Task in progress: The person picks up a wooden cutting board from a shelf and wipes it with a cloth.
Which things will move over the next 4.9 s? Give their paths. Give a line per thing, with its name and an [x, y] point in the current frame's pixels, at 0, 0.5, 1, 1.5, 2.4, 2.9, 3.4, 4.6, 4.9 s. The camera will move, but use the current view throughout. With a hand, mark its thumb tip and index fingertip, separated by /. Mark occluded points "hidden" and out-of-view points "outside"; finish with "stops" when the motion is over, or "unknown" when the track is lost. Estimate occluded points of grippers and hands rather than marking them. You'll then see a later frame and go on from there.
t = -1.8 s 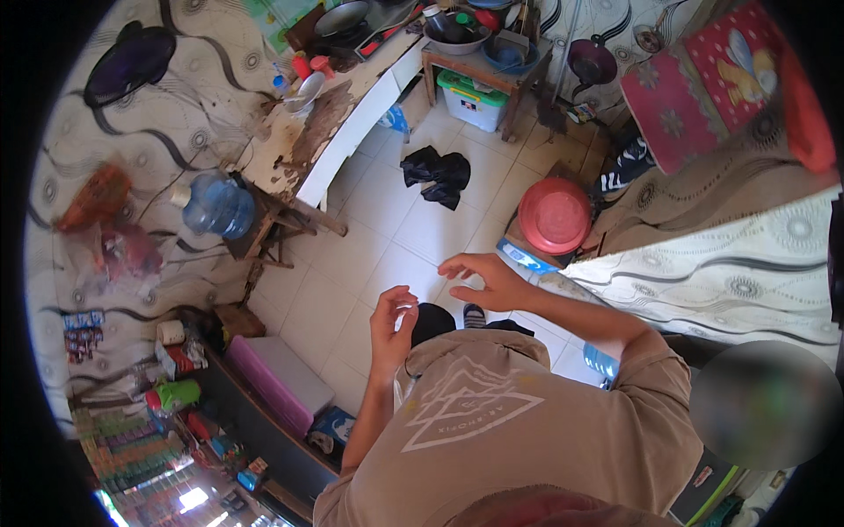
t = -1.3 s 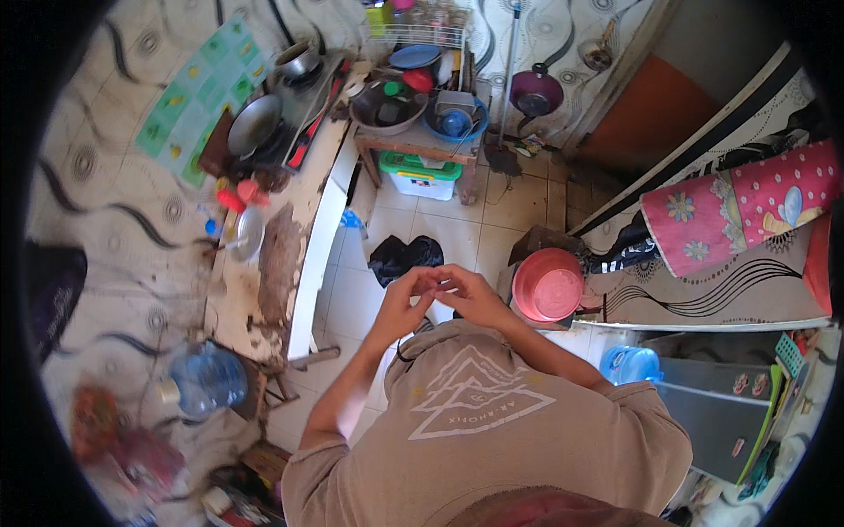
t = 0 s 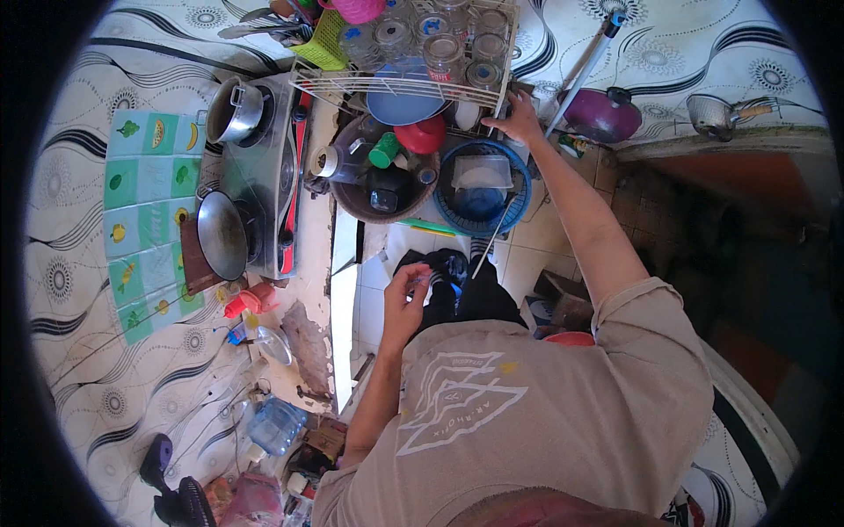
wooden cutting board: [514, 100] [509, 103] [521, 103] [587, 105] [411, 290] [341, 329] [334, 345] [344, 307] [335, 261]
left hand: [425, 281]/[426, 270] [426, 286]/[427, 277] [428, 288]/[429, 277] [433, 289]/[433, 278] [358, 299]/[382, 279] [325, 347]/[337, 322] [304, 354]/[315, 337] [364, 359]/[366, 351] [357, 319]/[353, 321]
right hand: [482, 124]/[503, 92] [497, 114]/[509, 96] [523, 96]/[530, 87] [609, 99]/[619, 92] [418, 355]/[397, 352] [374, 384]/[343, 376] [367, 367]/[369, 338] [376, 350]/[379, 323] [375, 284]/[372, 259]

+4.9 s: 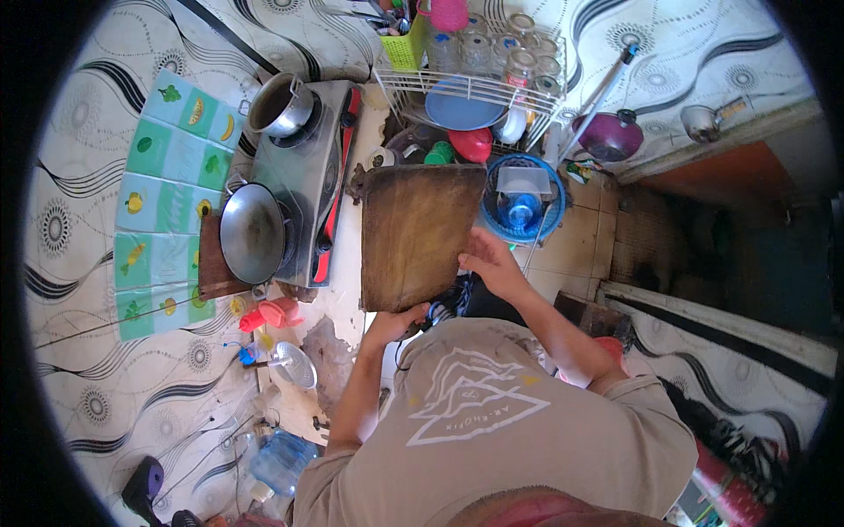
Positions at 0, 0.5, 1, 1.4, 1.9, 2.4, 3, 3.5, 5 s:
wooden cutting board: [417, 237] [313, 246] [321, 295] [316, 229] [312, 201] [250, 172] [193, 241] [273, 236] [321, 213]
clear plastic container: [524, 180] [524, 180] [524, 180] [524, 180] [524, 180] [524, 180] [524, 180] [524, 180] [490, 200]
left hand: [428, 307]/[423, 309] [390, 279]/[393, 288] [396, 309]/[399, 314] [375, 261]/[378, 267] [356, 235]/[360, 241] [305, 200]/[310, 213] [259, 220]/[267, 224] [321, 265]/[322, 269] [379, 265]/[371, 258]
right hand: [462, 258]/[458, 234] [462, 212]/[457, 197] [403, 42]/[413, 26] [399, 30]/[410, 23] [415, 15]/[424, 12] [432, 48]/[443, 27] [514, 264]/[517, 253] [526, 241]/[542, 227] [491, 235]/[506, 210]

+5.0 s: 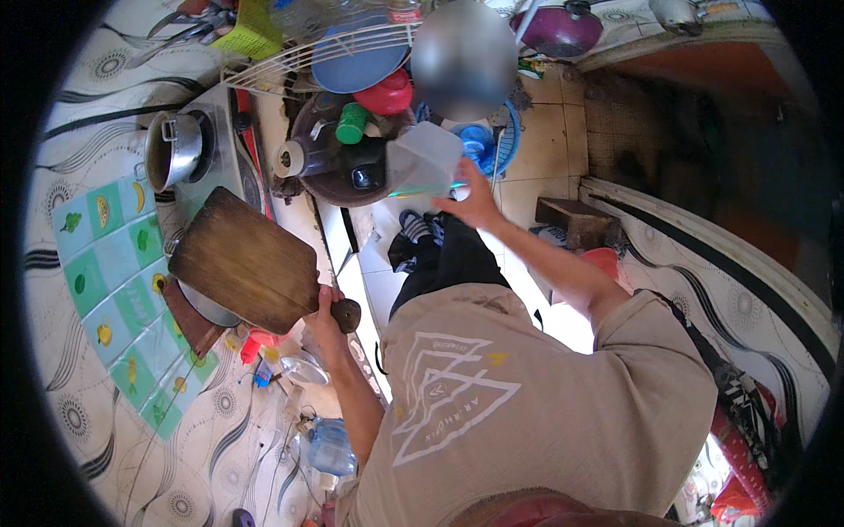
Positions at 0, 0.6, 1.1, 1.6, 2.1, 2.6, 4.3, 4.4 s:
wooden cutting board: [248, 261] [234, 246] [239, 225] [239, 208] [245, 218] [252, 233] [336, 228] [336, 228]
clear plastic container: [425, 159] [304, 231] [301, 218] [305, 210] [316, 216] [331, 228] [431, 246] [430, 247]
long-handled metal ladle: [497, 155] [497, 155] [462, 159] [474, 138] [504, 178] [493, 171] [465, 173] [465, 173]
left hand: [327, 286]/[317, 277] [311, 268]/[308, 268] [305, 253]/[306, 255] [307, 246]/[306, 245] [313, 252]/[314, 252] [327, 262]/[320, 261] [407, 268]/[398, 261] [407, 269]/[399, 262]
right hand: [436, 201]/[447, 164] [416, 229]/[443, 186] [449, 183]/[448, 182] [463, 174]/[468, 173] [494, 209]/[501, 194] [478, 198]/[495, 186] [467, 107]/[450, 81] [467, 109]/[450, 82]

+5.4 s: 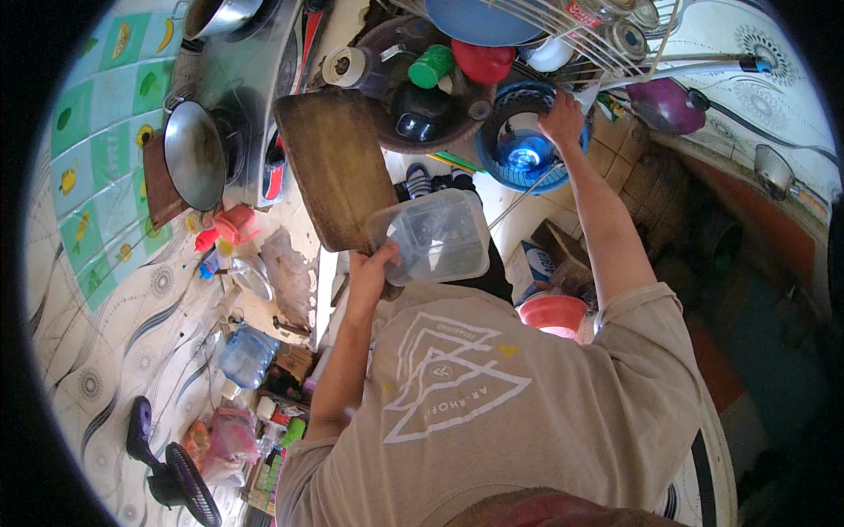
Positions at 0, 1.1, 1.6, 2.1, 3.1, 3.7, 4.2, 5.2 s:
wooden cutting board: [335, 169] [335, 149] [335, 149] [350, 140] [358, 123] [319, 116] [335, 139] [274, 164]
clear plastic container: [430, 237] [424, 224] [424, 224] [429, 222] [443, 207] [411, 206] [467, 189] [545, 144]
blue plastic basket with dishes: [530, 138] [524, 157] [525, 160] [522, 164] [534, 137] stops
left hand: [393, 246]/[389, 243] [387, 232]/[382, 226] [390, 233]/[384, 227] [395, 229]/[387, 220] [402, 214]/[396, 209] [371, 205]/[367, 194] [377, 225]/[368, 220] [339, 236]/[331, 225]
right hand: [546, 114]/[559, 91] [530, 174]/[545, 133] [528, 177]/[543, 143] [526, 186]/[533, 165] [514, 130]/[535, 99] [466, 180]/[453, 149] [497, 212]/[517, 175] [527, 167]/[547, 129]

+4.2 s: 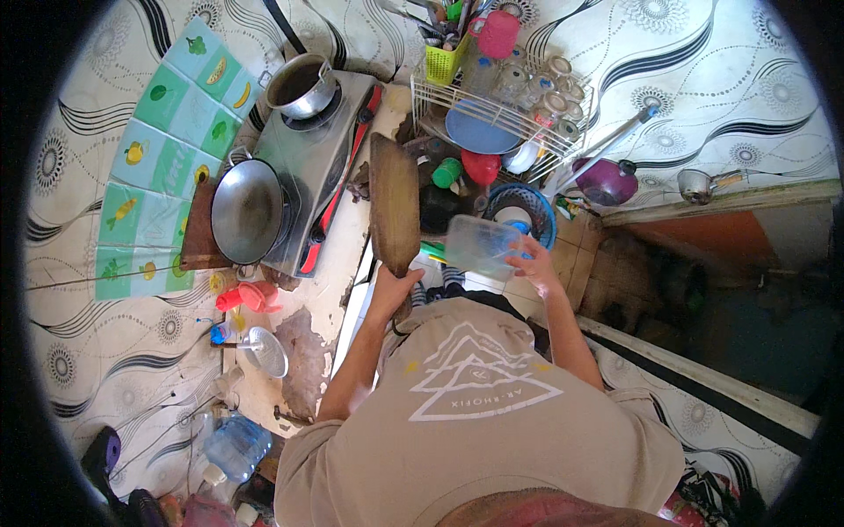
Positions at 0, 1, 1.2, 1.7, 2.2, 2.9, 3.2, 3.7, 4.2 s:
wooden cutting board: [394, 204] [353, 210] [364, 189] [486, 166] [595, 240] [614, 266] [613, 268] [613, 263] [601, 245]
clear plastic container: [483, 248] [525, 229] stops
blue plate stacked with cream bowl: [483, 126] [483, 126] [483, 126] [483, 126] [483, 126] [480, 126] [468, 125] [459, 136] [459, 174]
left hand: [421, 272]/[411, 272] [395, 273]/[387, 266] [397, 257]/[391, 249] [444, 248]/[450, 214] [483, 262]/[505, 226] [488, 156]/[496, 136] [474, 148]/[481, 137] [444, 168]/[464, 155] [434, 210]/[461, 199]
right hand: [506, 260]/[515, 237] [515, 250]/[526, 217] [514, 245]/[532, 214] [458, 267]/[454, 231] [521, 250]/[516, 244] [560, 309]/[566, 308] [569, 314]/[573, 313] [566, 306]/[569, 306] [550, 293]/[554, 292]

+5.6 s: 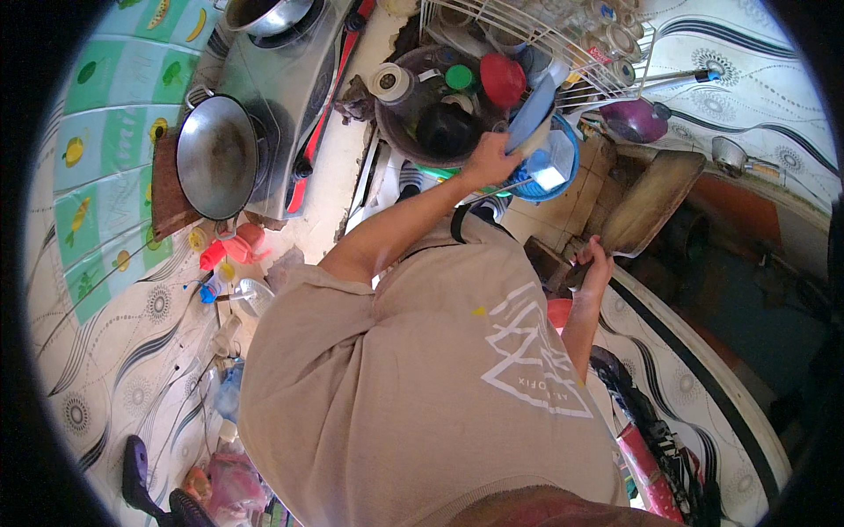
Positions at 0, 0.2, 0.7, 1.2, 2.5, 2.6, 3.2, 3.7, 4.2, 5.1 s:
wooden cutting board: [650, 204] [652, 208] [648, 207] [644, 201] [647, 240] [646, 237] [637, 214] [635, 213] [626, 200] [582, 177]
blue plate stacked with cream bowl: [533, 116] [516, 117] [446, 87] [455, 118] [541, 109] [533, 102] [497, 43] [477, 31] [487, 30] [532, 52]
left hand: [517, 161]/[517, 145] [507, 152]/[505, 140] [419, 114]/[420, 96] [414, 117]/[424, 103] [506, 120]/[511, 105] [495, 110]/[498, 96] [469, 49]/[467, 39] [458, 38]/[441, 37] [468, 55]/[433, 39] [569, 198]/[574, 189]
right hand: [592, 240]/[593, 237] [593, 242]/[594, 239] [592, 244]/[592, 240] [588, 242]/[588, 240] [593, 267]/[592, 264] [592, 264]/[591, 262] [586, 253]/[586, 251] [583, 252]/[583, 249] [574, 251]/[578, 246] [565, 254]/[573, 239]

